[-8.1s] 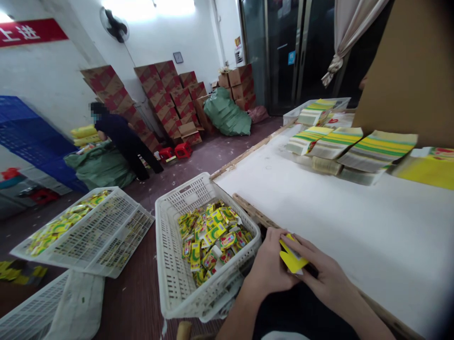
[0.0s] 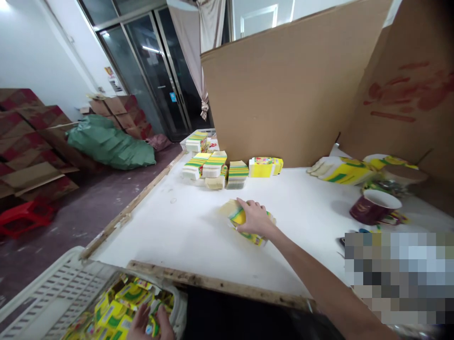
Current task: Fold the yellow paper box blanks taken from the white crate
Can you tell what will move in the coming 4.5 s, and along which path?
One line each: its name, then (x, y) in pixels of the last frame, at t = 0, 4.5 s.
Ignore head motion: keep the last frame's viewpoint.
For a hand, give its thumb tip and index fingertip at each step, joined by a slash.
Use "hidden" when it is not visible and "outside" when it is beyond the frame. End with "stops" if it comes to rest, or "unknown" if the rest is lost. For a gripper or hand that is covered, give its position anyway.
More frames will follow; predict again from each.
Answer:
stack of yellow box blanks: (246, 222) outside
left hand: (165, 300)/(150, 301) outside/(252, 303)
right hand: (239, 229)/(237, 198) (290, 291)/(263, 289)

